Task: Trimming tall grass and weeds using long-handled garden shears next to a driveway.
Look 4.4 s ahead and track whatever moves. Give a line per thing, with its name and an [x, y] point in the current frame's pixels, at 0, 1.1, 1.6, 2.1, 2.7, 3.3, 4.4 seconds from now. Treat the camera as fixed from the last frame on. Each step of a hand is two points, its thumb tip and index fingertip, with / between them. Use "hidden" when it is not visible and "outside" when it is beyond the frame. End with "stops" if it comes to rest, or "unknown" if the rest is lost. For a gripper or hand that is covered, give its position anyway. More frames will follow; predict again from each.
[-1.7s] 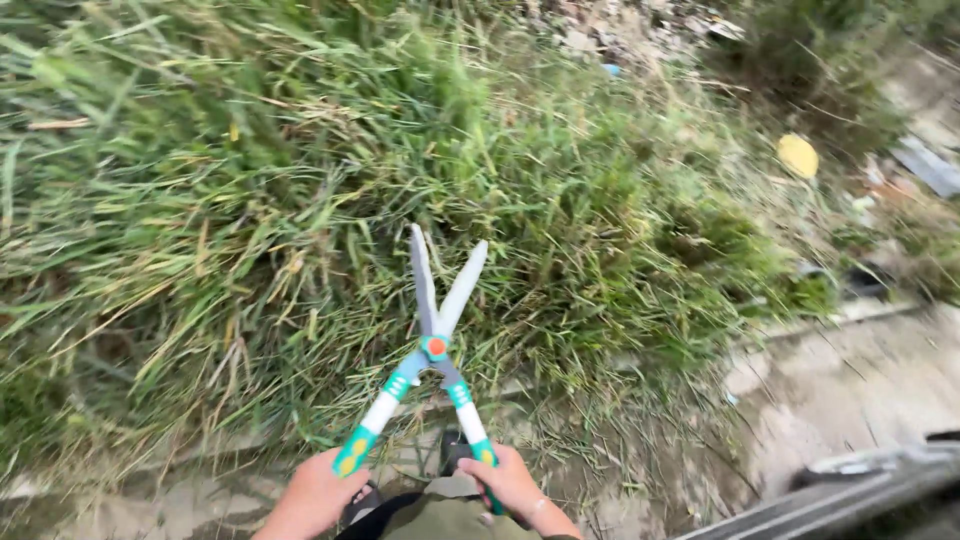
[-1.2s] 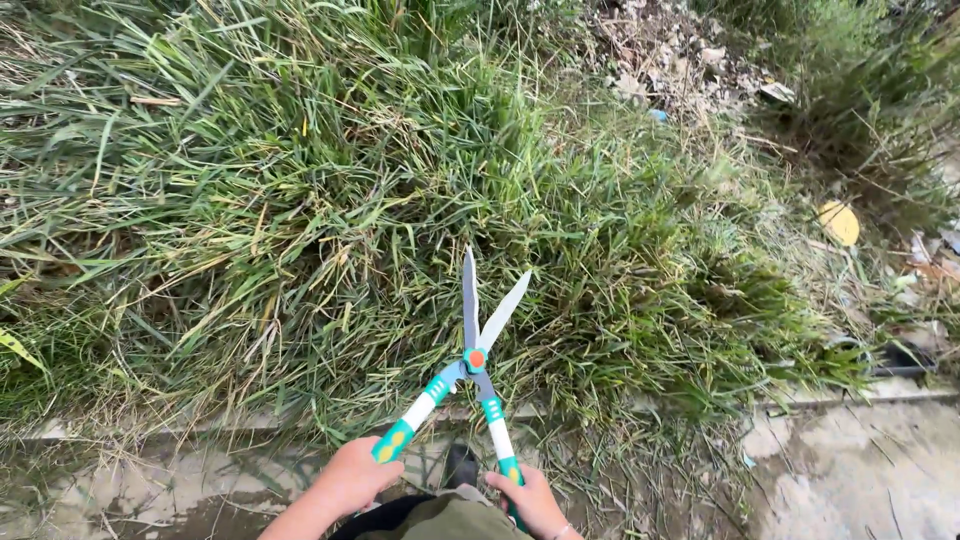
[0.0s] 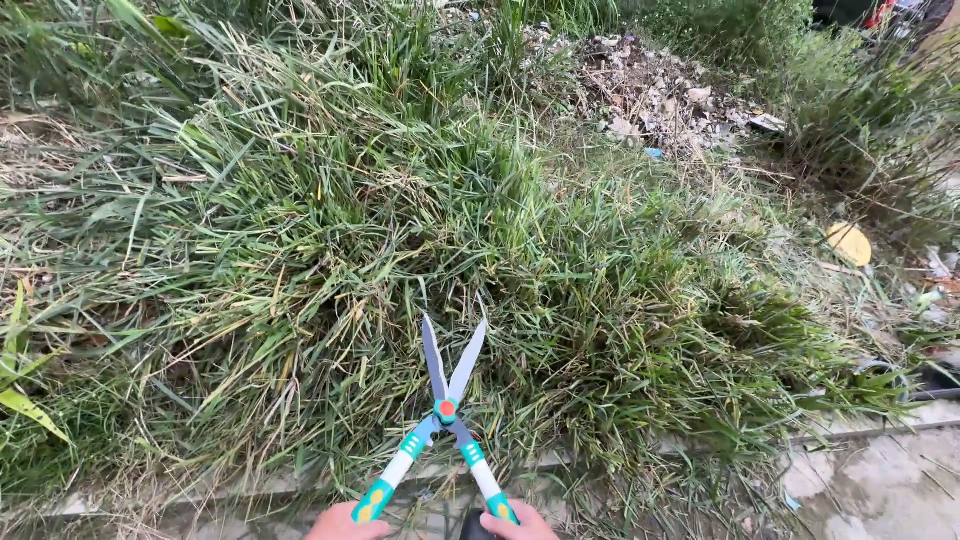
teal and white garden shears: [446, 411] [500, 405] [557, 410] [717, 415] [779, 322] [770, 241] [734, 231]
right hand: [479, 513]/[492, 519] [517, 519]/[526, 528] [580, 498]/[568, 519] [778, 481]/[774, 501] [855, 371]/[830, 370] [835, 247]/[818, 251] [793, 229]/[779, 230]

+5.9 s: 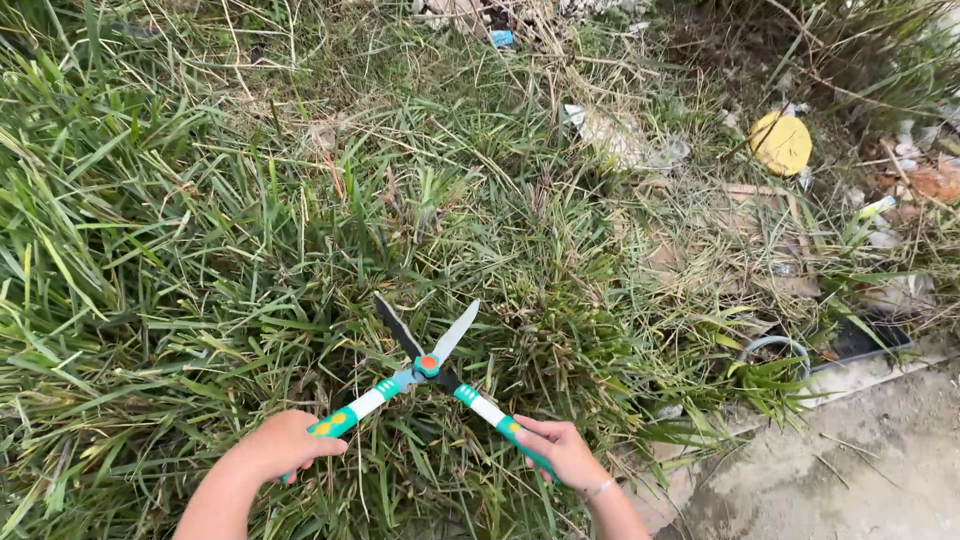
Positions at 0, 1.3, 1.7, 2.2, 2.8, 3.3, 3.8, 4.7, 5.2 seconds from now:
teal and white garden shears: [427, 366] [569, 521] outside outside [725, 422] [668, 388] [688, 403] [689, 426] [666, 425]
left hand: [344, 449]/[319, 452] outside outside outside [744, 509]/[724, 527] [661, 466]/[667, 481] [699, 501]/[686, 510] [717, 508]/[716, 523] [695, 492]/[694, 506]
right hand: [518, 436]/[510, 418] outside outside outside [814, 428]/[795, 413] [736, 368]/[726, 360] [783, 389]/[761, 376] [765, 393]/[742, 377] [728, 422]/[711, 409]

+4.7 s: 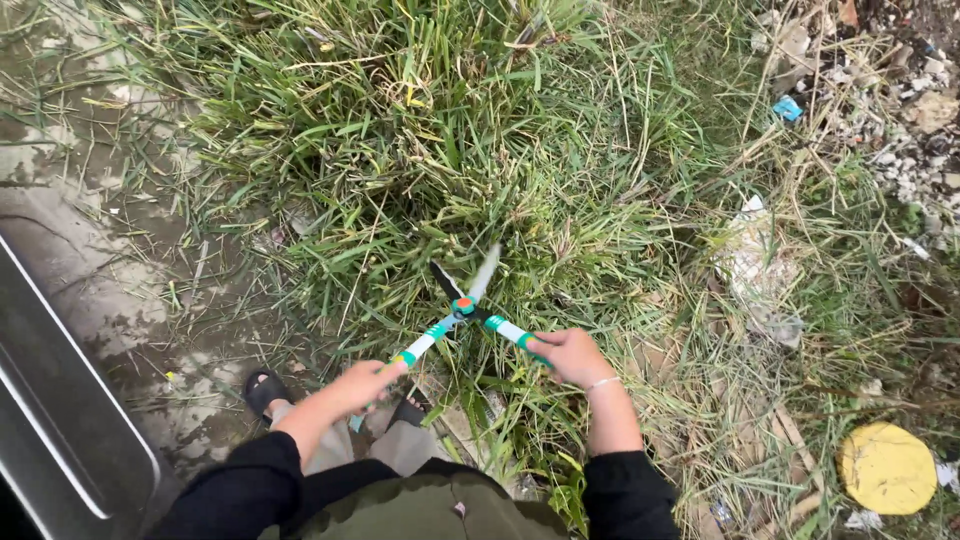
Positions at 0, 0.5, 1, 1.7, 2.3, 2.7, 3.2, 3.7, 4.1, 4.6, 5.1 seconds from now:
teal and white garden shears: [463, 306] [457, 298] [461, 330] [443, 320] [290, 294] [244, 220] [258, 114] [293, 99] [281, 92] [184, 87] [172, 87]
left hand: [403, 365]/[392, 387] [407, 336]/[399, 362] [386, 396]/[365, 404] [370, 400]/[354, 409] [223, 366]/[217, 386] [168, 274]/[166, 284] [190, 96]/[193, 114] [261, 87]/[259, 97] [214, 71]/[202, 86] [91, 121]/[84, 142] [110, 131]/[106, 155]
right hand: [528, 348]/[536, 339] [487, 349]/[495, 346] [512, 426]/[521, 403] [469, 434]/[474, 421] [351, 356]/[358, 365] [294, 282]/[313, 293] [307, 184]/[311, 201] [298, 153]/[294, 166] [312, 144]/[322, 163] [213, 115]/[241, 123] [204, 116]/[230, 122]

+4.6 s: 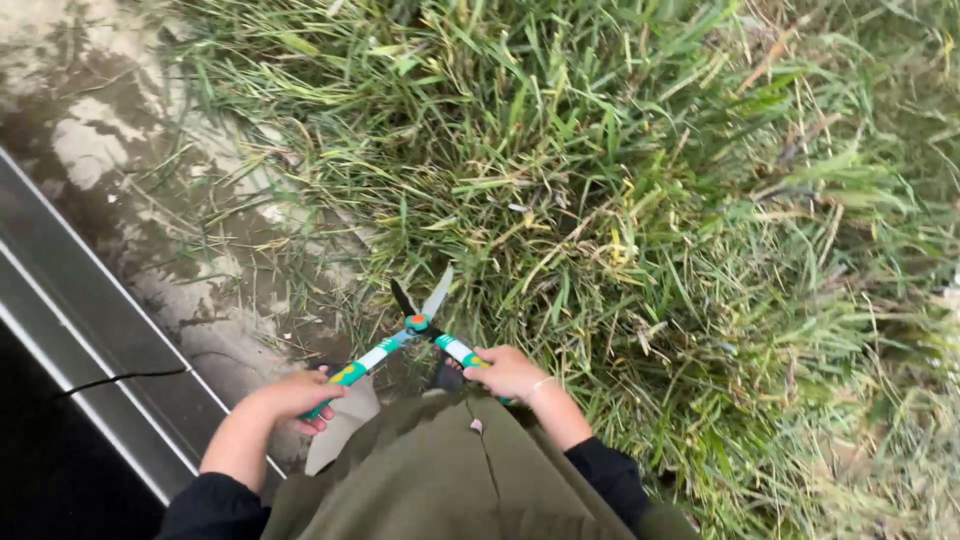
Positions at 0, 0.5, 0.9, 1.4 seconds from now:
teal and white garden shears: [417, 322] [391, 305] [377, 308] [322, 217]
left hand: [352, 392]/[333, 391] [352, 374]/[340, 382] [339, 385]/[322, 382] [241, 320]/[243, 307]
right hand: [468, 374]/[477, 354] [442, 353]/[452, 337] [429, 376]/[444, 353] [368, 331]/[392, 294]

